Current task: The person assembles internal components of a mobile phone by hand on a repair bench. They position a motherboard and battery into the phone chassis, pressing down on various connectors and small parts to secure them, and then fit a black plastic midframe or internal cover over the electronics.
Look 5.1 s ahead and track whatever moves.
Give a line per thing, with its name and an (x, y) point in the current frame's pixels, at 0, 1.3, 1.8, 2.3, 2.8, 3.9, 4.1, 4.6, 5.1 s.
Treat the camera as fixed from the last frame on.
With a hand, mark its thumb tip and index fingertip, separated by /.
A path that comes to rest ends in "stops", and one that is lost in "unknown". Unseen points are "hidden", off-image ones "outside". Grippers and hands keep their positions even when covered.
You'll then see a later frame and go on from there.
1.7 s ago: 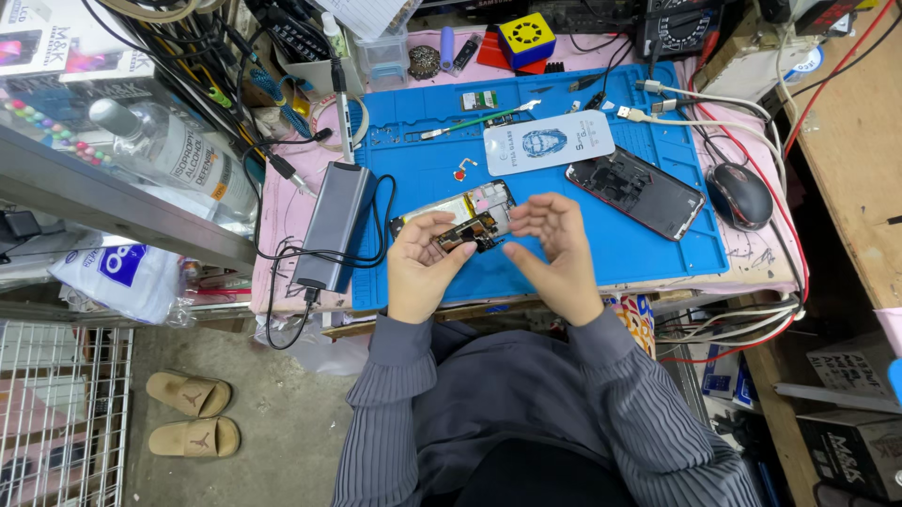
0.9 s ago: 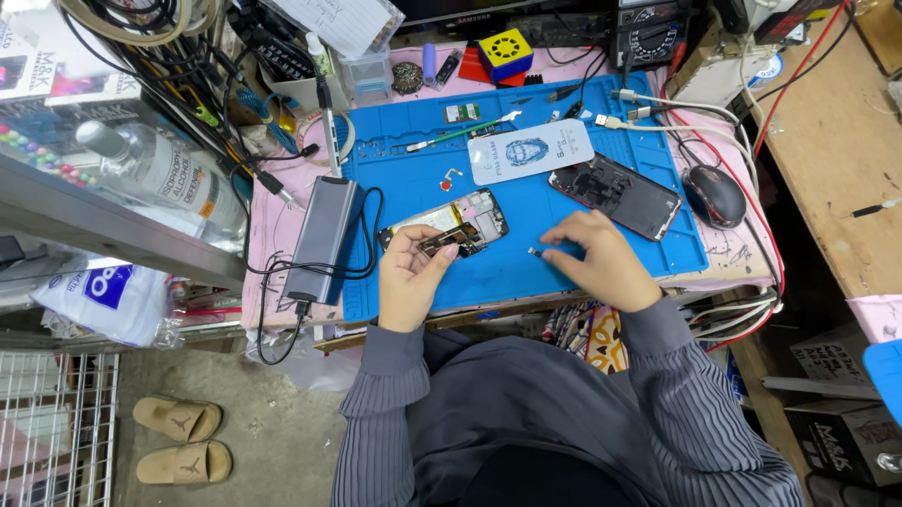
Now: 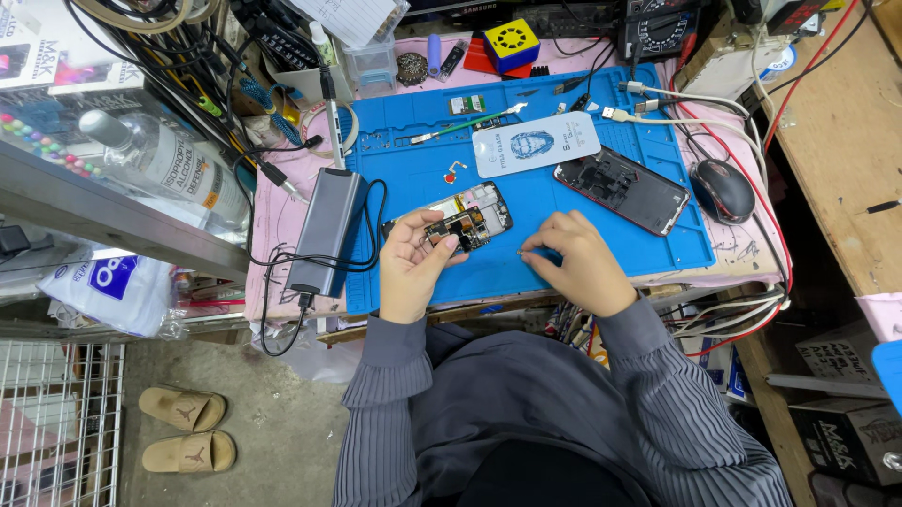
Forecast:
tiny camera module: (523, 252) (542, 227) (586, 177) (477, 226) (475, 231) hidden hidden (563, 215) (563, 215)
red-capped screwdriver: hidden hidden hidden hidden hidden hidden hidden (567, 153) (548, 162)
right hand: (527, 259)/(526, 249) (546, 233)/(545, 221) (592, 180)/(591, 169) (488, 234)/(483, 221) (481, 240)/(478, 222) (538, 223)/(531, 212) (562, 222)/(557, 214) (608, 156)/(593, 119) (586, 155)/(570, 132)

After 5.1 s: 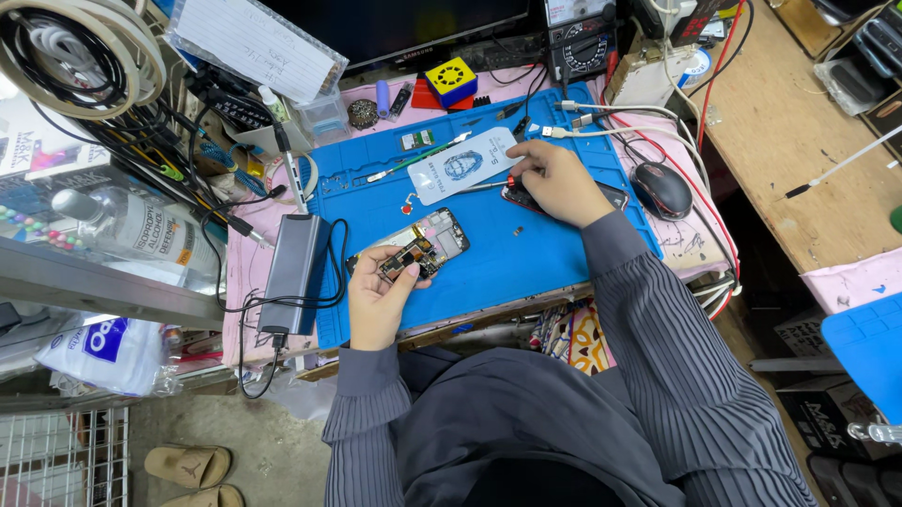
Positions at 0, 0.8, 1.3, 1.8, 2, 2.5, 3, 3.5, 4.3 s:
tiny camera module: (517, 231) (519, 234) (464, 251) (438, 253) (440, 253) (435, 258) stops
right hand: (528, 174)/(510, 154) (523, 243)/(513, 232) (473, 253)/(467, 249) (446, 256)/(438, 249) (447, 257)/(441, 247) (441, 260)/(440, 251) stops

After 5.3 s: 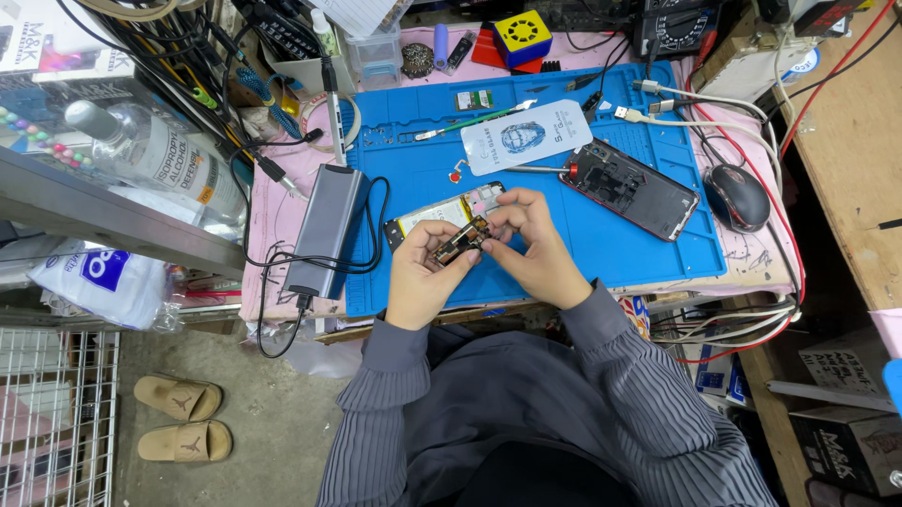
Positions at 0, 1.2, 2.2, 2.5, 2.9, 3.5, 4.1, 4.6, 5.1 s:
phone motherboard: (461, 241) (458, 239) (456, 241) (453, 245) (456, 245) (456, 247) (482, 238) (489, 235) (495, 232)
right hand: (486, 248)/(498, 201) (489, 248)/(505, 207) (489, 252)/(506, 211) (488, 253)/(503, 216) (486, 251)/(502, 209) (487, 249)/(500, 205) (508, 224)/(524, 190) (505, 230)/(516, 191) (512, 221)/(522, 182)

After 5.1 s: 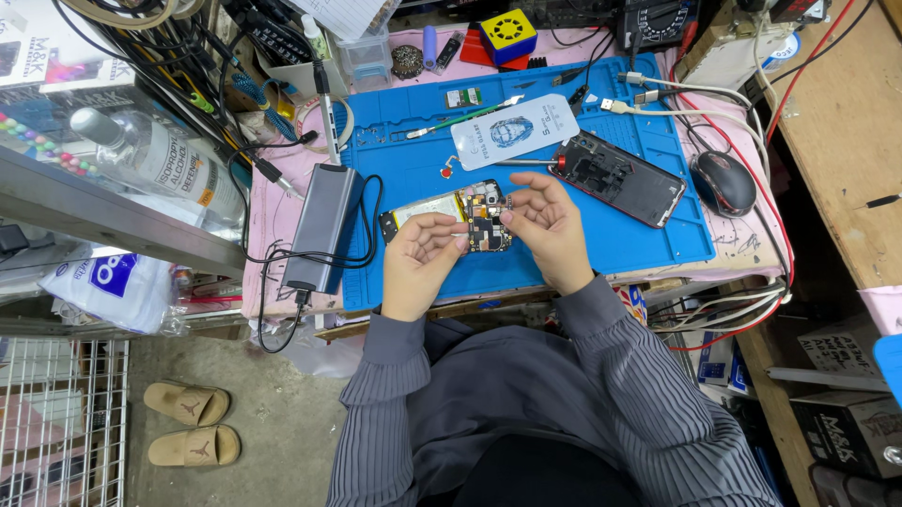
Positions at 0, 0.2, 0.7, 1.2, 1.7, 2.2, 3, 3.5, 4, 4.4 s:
phone motherboard: (488, 227) (488, 226) (497, 210) (488, 201) (491, 206) (494, 208) (486, 203) (485, 204) stops
left hand: (461, 241)/(452, 221) (463, 244)/(453, 222) (435, 233)/(426, 224) (425, 230)/(420, 224) (447, 219)/(464, 201) (455, 226)/(467, 221) (441, 226)/(435, 183) (448, 226)/(443, 182) (450, 229)/(455, 194) (451, 230)/(453, 193)
right hand: (504, 216)/(513, 177) (506, 215)/(514, 179) (513, 205)/(521, 176) (498, 189)/(505, 152) (501, 199)/(511, 164) (508, 204)/(518, 166) (504, 201)/(506, 152) (505, 199)/(507, 149) (502, 201)/(497, 152) (502, 199)/(498, 147)

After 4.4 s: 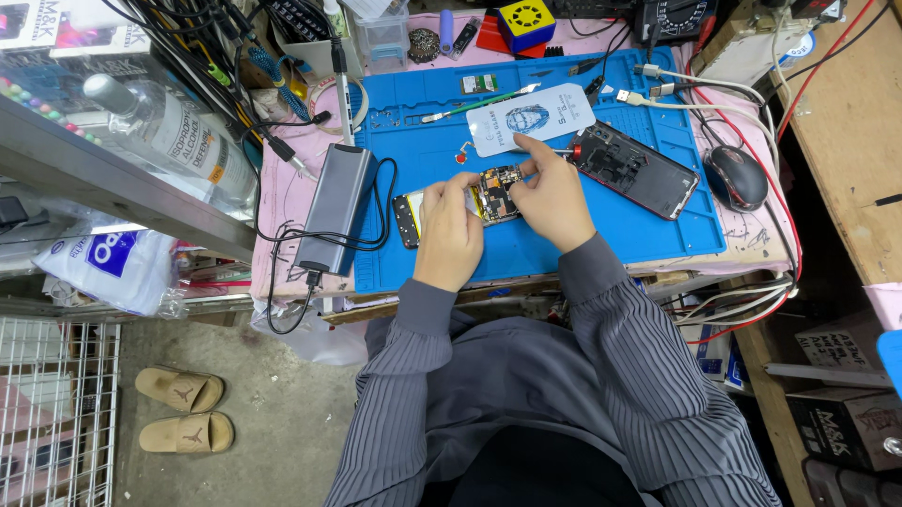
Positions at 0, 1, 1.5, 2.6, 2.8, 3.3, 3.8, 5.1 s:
left hand: (469, 216)/(473, 178) (472, 214)/(474, 179) (471, 213)/(479, 177) (508, 222)/(511, 199) stops
right hand: (519, 187)/(517, 134) (519, 188)/(521, 133) (520, 208)/(526, 149) (528, 186)/(509, 174) (532, 183)/(512, 172) (536, 191)/(507, 174) (542, 189)/(514, 163) (531, 187)/(506, 173)

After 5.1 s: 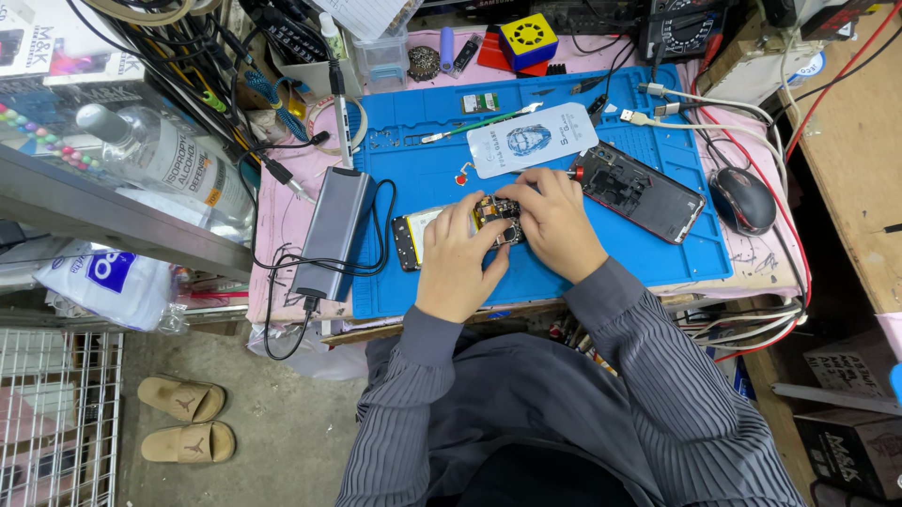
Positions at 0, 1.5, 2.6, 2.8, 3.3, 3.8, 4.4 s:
left hand: (505, 250)/(507, 223) (503, 250)/(504, 227) (503, 251)/(500, 229) (503, 250)/(500, 228) (502, 250)/(501, 228) (492, 237)/(482, 202) (483, 233)/(480, 222)
right hand: (527, 210)/(502, 196) (530, 210)/(517, 202) (517, 212)/(521, 203) (512, 206)/(519, 200) (513, 205)/(505, 190) (508, 204)/(505, 193) (491, 219)/(487, 208)

